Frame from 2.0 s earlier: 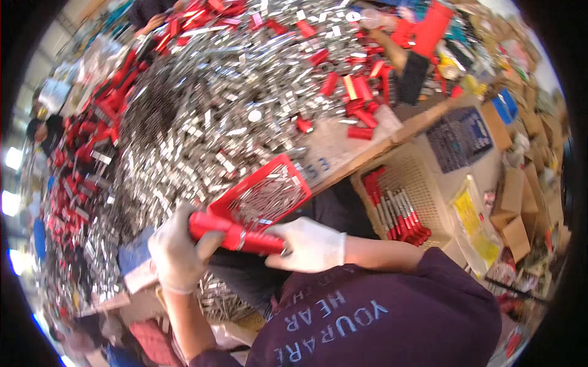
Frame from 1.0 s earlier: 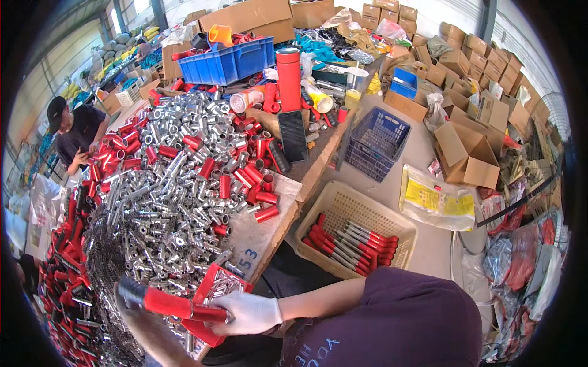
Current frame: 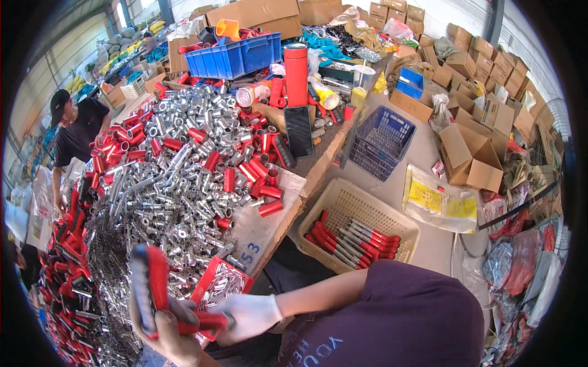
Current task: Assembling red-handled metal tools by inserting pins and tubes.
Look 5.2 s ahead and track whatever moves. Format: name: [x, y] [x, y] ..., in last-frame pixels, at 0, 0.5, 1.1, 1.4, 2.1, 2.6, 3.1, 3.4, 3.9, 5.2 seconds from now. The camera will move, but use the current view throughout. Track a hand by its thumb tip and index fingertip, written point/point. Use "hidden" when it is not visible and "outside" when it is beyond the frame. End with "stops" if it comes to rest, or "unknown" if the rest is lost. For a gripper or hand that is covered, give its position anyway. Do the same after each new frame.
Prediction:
red-handled metal tool: [208, 321] [212, 322] [254, 237] [260, 276] [248, 277] [261, 251] [253, 262] [263, 247] [265, 261] [267, 258]
small metal fitting: hidden hidden [163, 313] [171, 332] [191, 317] hidden hidden hidden hidden hidden
chrome end cap: hidden hidden hidden hidden hidden outside [124, 353] [171, 326] [220, 310] [224, 315]
left hand: [149, 310]/[170, 307] [144, 301]/[163, 275] [172, 306]/[169, 317] [177, 323]/[180, 331] [195, 316]/[194, 312] outside [125, 355]/[126, 353] [187, 326]/[173, 323] [230, 316]/[208, 309] [233, 331]/[198, 301]
right hand: [232, 351]/[227, 346] [232, 341]/[243, 339] [257, 261]/[259, 276] [236, 287]/[217, 287] [226, 293]/[211, 286] [232, 263]/[218, 261] [223, 286]/[210, 271] [235, 259]/[218, 259] [243, 271]/[231, 265] [237, 299]/[232, 290]

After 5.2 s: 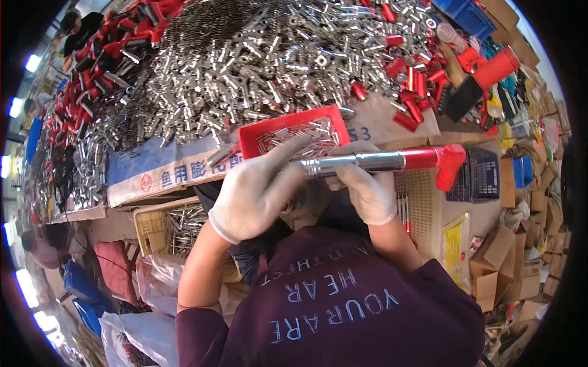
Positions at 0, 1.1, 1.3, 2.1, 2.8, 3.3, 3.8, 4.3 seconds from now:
red-handled metal tool: [419, 159] [378, 149] [393, 159] [316, 199] hidden hidden hidden [362, 232]
chrome end cap: [309, 168] [312, 210] [317, 214] hidden hidden hidden hidden hidden
left hand: [302, 191]/[298, 130] [326, 226]/[325, 217] [335, 230]/[338, 221] [277, 179]/[276, 178] [321, 218]/[320, 204] [323, 209]/[318, 199] [321, 212]/[315, 206] [361, 244]/[365, 226]
right hand: [343, 164]/[337, 151] [316, 199]/[328, 194] [322, 200]/[333, 198] [313, 206]/[319, 194] [311, 187]/[308, 181] [295, 212]/[290, 204] [311, 175]/[300, 182] [339, 175]/[337, 185]

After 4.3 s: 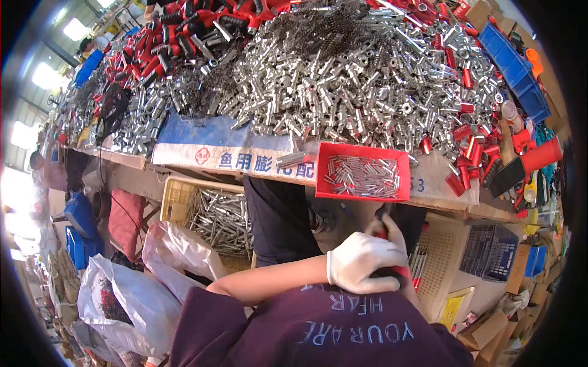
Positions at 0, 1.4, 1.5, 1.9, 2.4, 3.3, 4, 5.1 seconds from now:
short metal sleeve: [292, 159] [264, 125] [262, 129] [272, 133] [339, 171] [348, 180] [268, 144] hidden
long metal rod: hidden hidden hidden [451, 73] [383, 153] [374, 173] [294, 173] [275, 138]
left hand: [393, 280]/[402, 265] [262, 131]/[259, 126] [262, 135]/[259, 130] [273, 142]/[265, 131] [336, 184]/[336, 160] [355, 192]/[357, 184] [251, 137]/[276, 132] [278, 146]/[274, 144]
right hand: [385, 213]/[379, 222] [449, 76]/[444, 68] [437, 71]/[432, 65] [472, 71]/[472, 71] [437, 143]/[436, 137] [368, 174]/[372, 165] [309, 206]/[321, 204] [313, 115]/[313, 113]

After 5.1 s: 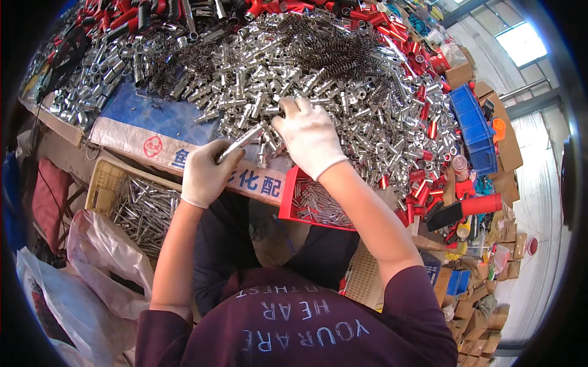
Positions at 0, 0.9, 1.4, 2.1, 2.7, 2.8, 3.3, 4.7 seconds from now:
long metal rod: [239, 144] [244, 140] [287, 183] [172, 20] [173, 17] [219, 74] [345, 214] [330, 238]
small metal fitting: hidden [326, 93] [323, 167] hidden hidden hidden hidden hidden
chrome outer tube: hidden hidden hidden [184, 14] [195, 29] [254, 98] [388, 211] [357, 230]
left hand: [241, 155]/[234, 151] [236, 151]/[231, 152] [302, 193]/[296, 167] [177, 22]/[165, 27] [179, 40]/[173, 44] [226, 106]/[222, 109] [325, 215]/[320, 220] [341, 248]/[336, 232]
right hand: [286, 130]/[286, 127] [324, 93]/[325, 84] [310, 170]/[308, 164] [330, 201]/[333, 193] [330, 199]/[339, 186] [314, 196]/[330, 168] [400, 212]/[409, 202] [362, 232]/[358, 224]

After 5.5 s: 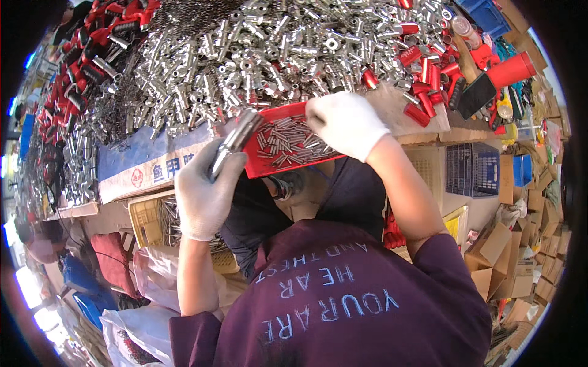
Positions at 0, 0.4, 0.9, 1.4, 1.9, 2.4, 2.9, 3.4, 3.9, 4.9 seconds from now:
long metal rod: [221, 161] [251, 159] [256, 157] [259, 147] [291, 145] [396, 134] [435, 142] [434, 181] [387, 197] hidden
chrome outer tube: [243, 131] [280, 124] [282, 120] [297, 105] [344, 106] [428, 113] [466, 142] [455, 141] [361, 147] [321, 152]
small metal pin: [309, 119] [272, 142] [275, 136] hidden hidden hidden hidden hidden hidden hidden
red metal sleeve: [416, 116] [416, 116] [416, 116] [416, 116] [416, 116] [416, 116] [416, 116] [426, 101] [322, 91] [306, 133]
left hand: [238, 156]/[229, 145] [273, 154]/[262, 146] [270, 151]/[258, 142] [282, 139]/[266, 113] [309, 148]/[293, 133] [413, 141]/[406, 117] [439, 137]/[426, 129] [432, 89]/[420, 103] [317, 93]/[333, 93] [289, 124]/[288, 97]
right hand: [312, 122]/[318, 120] [285, 144]/[287, 136] [284, 142]/[289, 143] [278, 129]/[272, 117] [336, 113]/[346, 79] [431, 114]/[407, 100] [472, 137]/[460, 128] [464, 137]/[444, 130] [360, 163]/[355, 176] [289, 157]/[297, 120]

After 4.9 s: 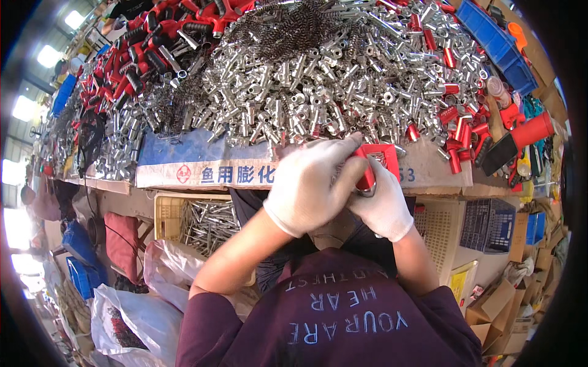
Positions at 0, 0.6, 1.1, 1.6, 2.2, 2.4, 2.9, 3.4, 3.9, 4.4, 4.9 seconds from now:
chrome outer tube: [367, 191] [358, 178] [358, 180] [357, 177] [352, 190] [357, 182] [351, 185] [354, 185] [352, 175] [359, 196] [361, 218]
red metal sleeve: [362, 172] [348, 156] [348, 160] [348, 157] [335, 178] [342, 169] [337, 171] [343, 171] [339, 157] [345, 173] [344, 195]
small dark coil spring: hidden hidden [285, 113] [299, 117] [310, 116] [302, 115] [319, 133] hidden hidden hidden hidden
red and black handle: hidden hidden [219, 9] [219, 9] [219, 9] [219, 9] [219, 9] [217, 4] [291, 24] [335, 90] [338, 93]
left hand: [353, 163]/[354, 141] [289, 117]/[269, 125] [290, 120]/[289, 112] [304, 122]/[298, 116] [291, 115]/[290, 106] [286, 118]/[287, 110] [308, 126]/[292, 125] [228, 10]/[208, 16] [289, 36]/outside [337, 114]/[323, 75] [343, 122]/[333, 87]
right hand: [342, 190]/[352, 160] [333, 182]/[340, 164] [336, 181]/[340, 163] [328, 184]/[331, 167] [330, 196]/[335, 182] [333, 188]/[336, 173] [326, 191]/[327, 177] [332, 193]/[328, 183] [328, 179]/[326, 172] [340, 189]/[347, 174] [333, 233]/[329, 226]

